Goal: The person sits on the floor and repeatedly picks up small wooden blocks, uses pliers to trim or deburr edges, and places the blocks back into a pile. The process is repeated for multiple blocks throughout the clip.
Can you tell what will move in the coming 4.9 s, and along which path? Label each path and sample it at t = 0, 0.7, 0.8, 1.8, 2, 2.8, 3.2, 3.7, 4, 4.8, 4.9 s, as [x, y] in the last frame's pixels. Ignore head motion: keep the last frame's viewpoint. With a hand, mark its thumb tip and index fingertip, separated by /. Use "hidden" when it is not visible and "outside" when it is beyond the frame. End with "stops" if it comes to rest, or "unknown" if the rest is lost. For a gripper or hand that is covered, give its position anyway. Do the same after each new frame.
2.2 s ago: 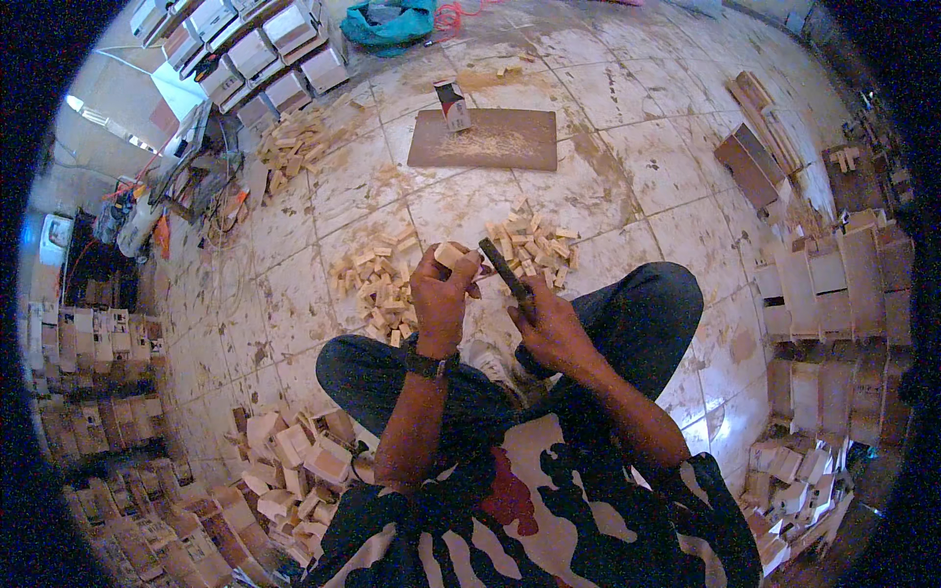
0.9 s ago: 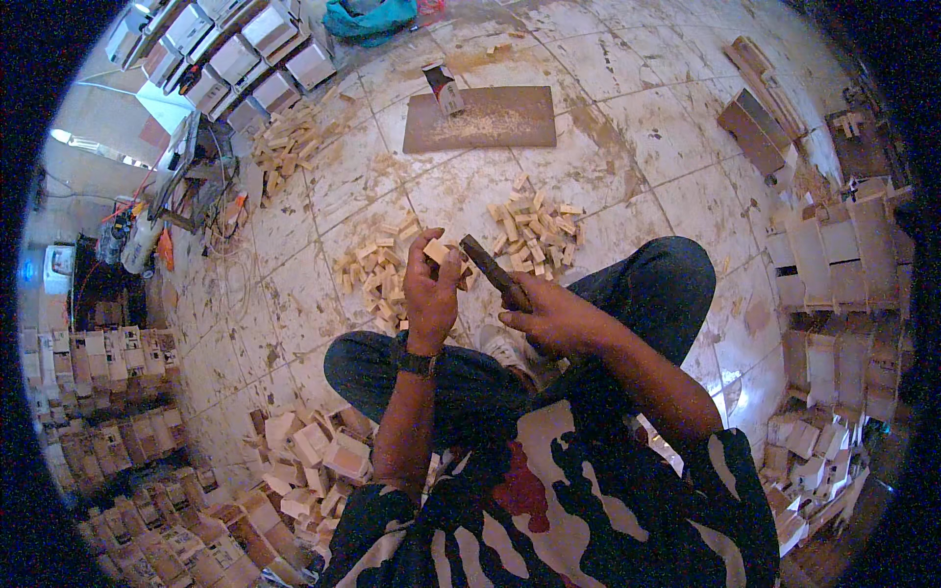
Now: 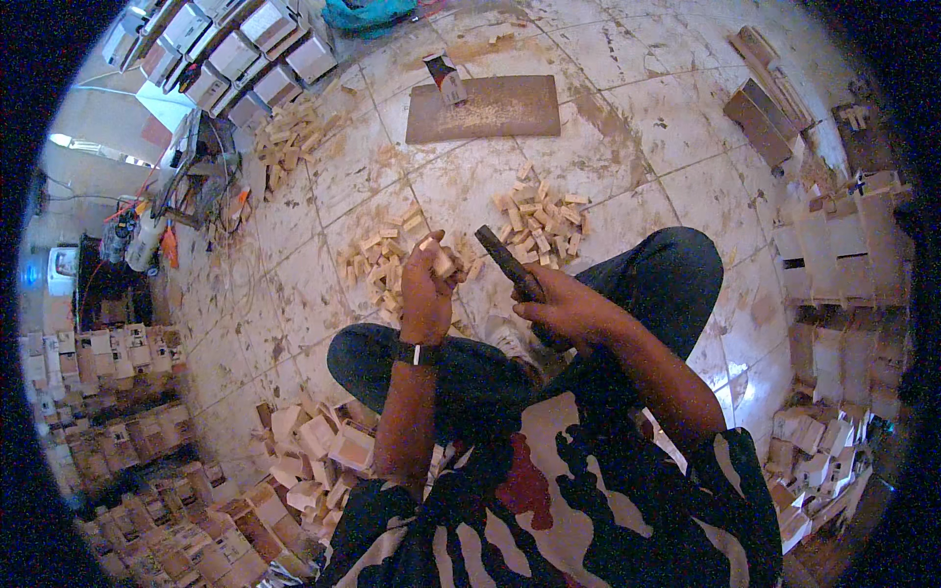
metal pliers: [523, 282] [507, 316] [507, 316] [512, 313] [511, 308] [510, 305] [507, 298] [508, 295] [505, 289] [612, 208] [630, 191]
small wooden block: [438, 259] [447, 270] [447, 270] [453, 267] [458, 267] [445, 270] [452, 272] [453, 270] [454, 272] [460, 267] [482, 254]
left hand: [437, 243]/[442, 235] [422, 255]/[443, 252] [424, 256]/[444, 253] [436, 254]/[450, 255] [439, 250]/[453, 255] [446, 255]/[447, 254] [467, 258]/[460, 261] [432, 252]/[449, 254] [439, 253]/[450, 254] [457, 252]/[466, 251] [476, 248]/[482, 240]
right hand: [517, 312]/[515, 289] [502, 346]/[499, 324] [501, 346]/[499, 325] [514, 346]/[505, 313] [518, 342]/[509, 307] [512, 335]/[501, 295] [516, 326]/[504, 285] [527, 318]/[512, 286] [527, 308]/[517, 285] [593, 238]/[592, 209] [611, 218]/[609, 189]

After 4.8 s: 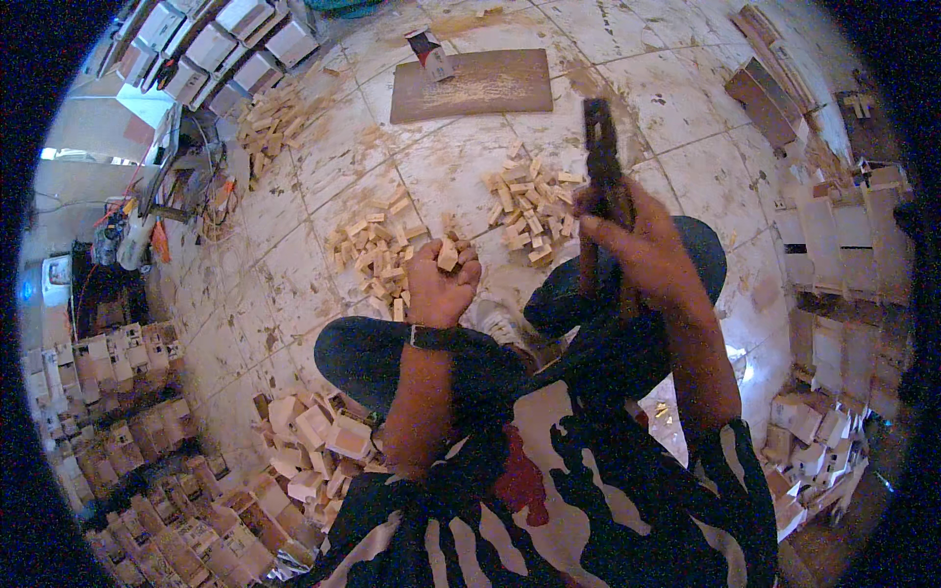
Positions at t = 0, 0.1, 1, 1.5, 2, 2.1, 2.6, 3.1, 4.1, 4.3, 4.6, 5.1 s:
metal pliers: [607, 194] [628, 176] [628, 176] [624, 183] [536, 244] [528, 251] [527, 264] [520, 264] [515, 286] stops
small wooden block: [447, 254] [470, 239] hidden hidden hidden hidden hidden hidden hidden hidden hidden hidden
small wooden block: hidden hidden hidden [384, 203] [439, 205] [440, 214] [455, 221] [441, 243] [442, 256] [441, 253] [444, 253] [453, 254]
left hand: [443, 238]/[453, 237] [464, 233]/[471, 224] [405, 249]/[397, 231] [382, 203]/[378, 195] [426, 202]/[432, 181] [432, 213]/[433, 190] [448, 231]/[449, 204] [462, 240]/[450, 230] [456, 253]/[454, 239] [455, 252]/[454, 236] [459, 251]/[458, 239] [469, 249]/[462, 240]
right hand: [587, 227]/[586, 194] [607, 207]/[604, 173] [607, 201]/[616, 169] [606, 209]/[608, 175] [532, 278]/[539, 241] [523, 286]/[528, 248] [520, 302]/[517, 268] [524, 290]/[525, 268] [503, 315]/[502, 296] [507, 320]/[502, 298] [515, 326]/[507, 298] [521, 324]/[515, 289]

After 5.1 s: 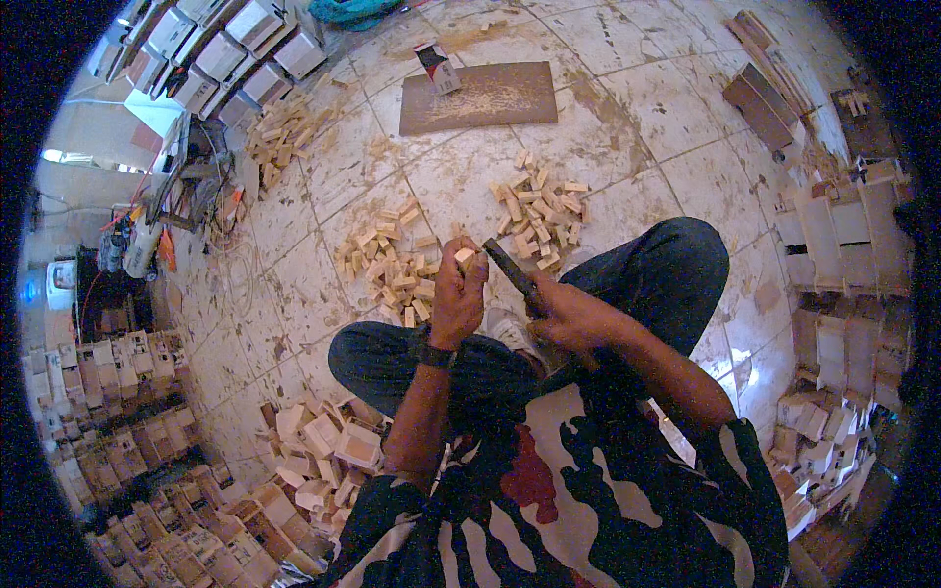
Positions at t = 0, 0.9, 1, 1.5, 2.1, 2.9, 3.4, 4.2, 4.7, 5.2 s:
metal pliers: [531, 291] [534, 299] [535, 289] [525, 294] [526, 287] [522, 272] [604, 214] [627, 189] [627, 191] [616, 205]
left hand: [482, 256]/[475, 247] [474, 257]/[473, 250] [477, 251]/[475, 242] [489, 251]/[482, 243] [464, 245]/[466, 240] [470, 244]/[470, 241] [446, 243]/[462, 245] [423, 252]/[420, 242] [434, 260]/[426, 254] [442, 249]/[436, 246]
right hand: [533, 328]/[526, 294] [533, 333]/[517, 304] [539, 321]/[523, 289] [538, 321]/[529, 289] [526, 317]/[518, 284] [541, 294]/[534, 269] [586, 241]/[584, 219] [608, 210]/[612, 186] [605, 214]/[611, 191] [594, 227]/[601, 208]

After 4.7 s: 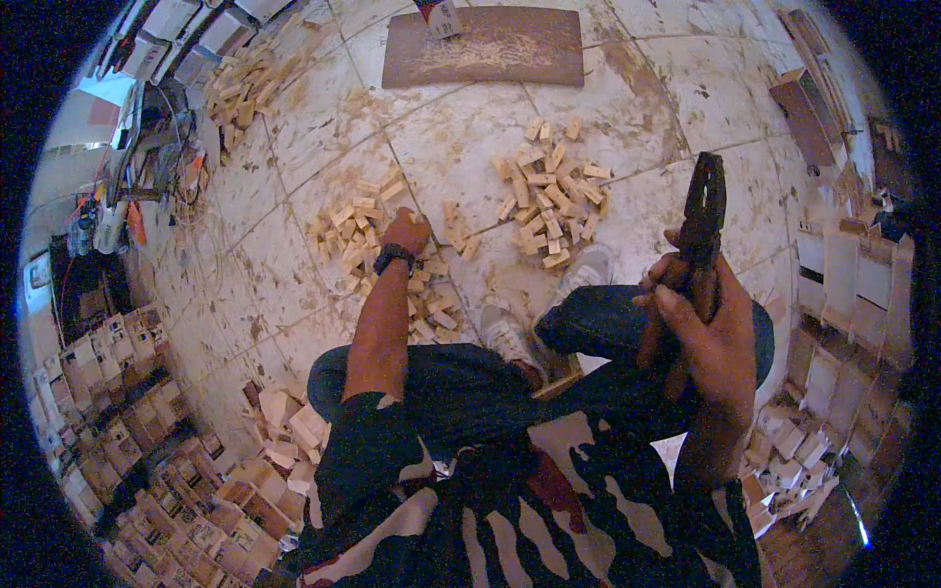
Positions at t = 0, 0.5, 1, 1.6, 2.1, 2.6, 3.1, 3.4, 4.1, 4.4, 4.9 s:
metal pliers: [694, 262] [668, 258] [633, 232] [560, 227] [637, 225] [633, 238] [638, 229] [598, 238] [610, 244] [577, 284] [537, 346]
small wooden block: hidden hidden [534, 194] [492, 215] [507, 227] [530, 238] [532, 238] [534, 238] [504, 206] [476, 193] [450, 263]
left hand: [421, 229]/[411, 221] [430, 218]/[423, 213] [569, 221]/[560, 184] [492, 228]/[503, 212] [496, 230]/[524, 191] [517, 241]/[547, 202] [530, 251]/[543, 210] [550, 260]/[541, 213] [490, 209]/[493, 185] [458, 200]/[471, 170] [454, 285]/[423, 234]
right hand: [662, 294]/[669, 245] [638, 288]/[648, 254] [592, 248]/[596, 219] [509, 257]/[513, 243] [588, 214]/[587, 213] [587, 220]/[590, 217] [590, 218]/[593, 218] [556, 234]/[566, 229] [583, 273]/[574, 240] [552, 320]/[557, 289] [518, 390]/[519, 348]

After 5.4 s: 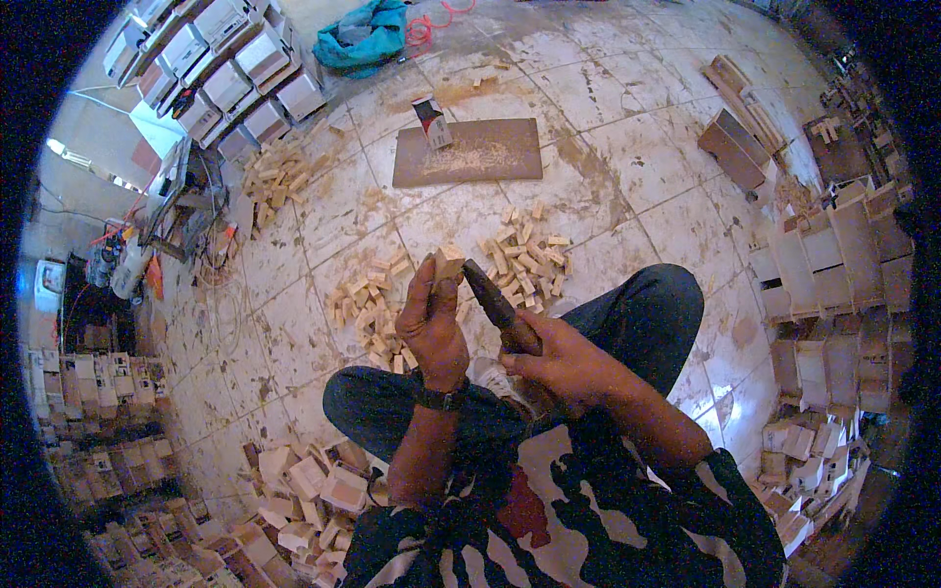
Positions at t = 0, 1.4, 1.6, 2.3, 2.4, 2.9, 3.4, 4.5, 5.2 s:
metal pliers: [515, 329] [515, 324] [513, 335] [530, 330] [529, 331] [530, 335] [539, 323] stops
small wooden block: [447, 269] [435, 311] [432, 318] [445, 317] [446, 316] [452, 317] [466, 306] stops
left hand: [447, 280]/[430, 256] [451, 305]/[439, 294] [454, 310]/[437, 299] [464, 318]/[453, 302] [466, 318]/[455, 303] [465, 313]/[456, 302] [477, 309]/[468, 288] [478, 312]/[475, 283] [480, 306]/[473, 279]
right hand: [504, 365]/[505, 345] [513, 354]/[509, 328] [512, 366]/[505, 338] [542, 367]/[519, 321] [540, 367]/[517, 318] [541, 373]/[520, 321] [543, 359]/[528, 306] [553, 370]/[528, 336] [550, 363]/[527, 325]

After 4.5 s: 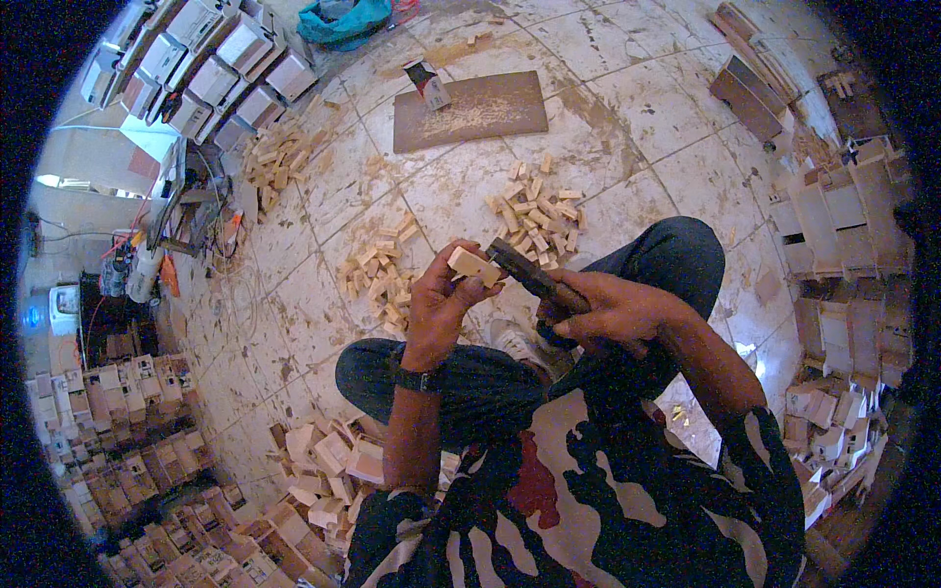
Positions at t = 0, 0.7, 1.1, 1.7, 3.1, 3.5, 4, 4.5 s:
metal pliers: [551, 290] [554, 285] [555, 286] [551, 281] [613, 200] [611, 201] [617, 198] [611, 205]
small wooden block: [473, 268] [475, 265] [476, 264] [480, 264] [514, 236] hidden hidden hidden
left hand: [481, 277]/[477, 246] [483, 270]/[476, 242] [485, 271]/[478, 242] [491, 270]/[481, 244] [524, 255]/[517, 233] [433, 286]/[424, 283] [428, 287]/[424, 290] [444, 207]/[441, 208]
right hand: [564, 335]/[536, 299] [560, 328]/[536, 287] [564, 333]/[536, 284] [566, 317]/[541, 258] [605, 228]/[597, 199] [604, 232]/[598, 199] [610, 228]/[604, 195] [599, 236]/[595, 197]

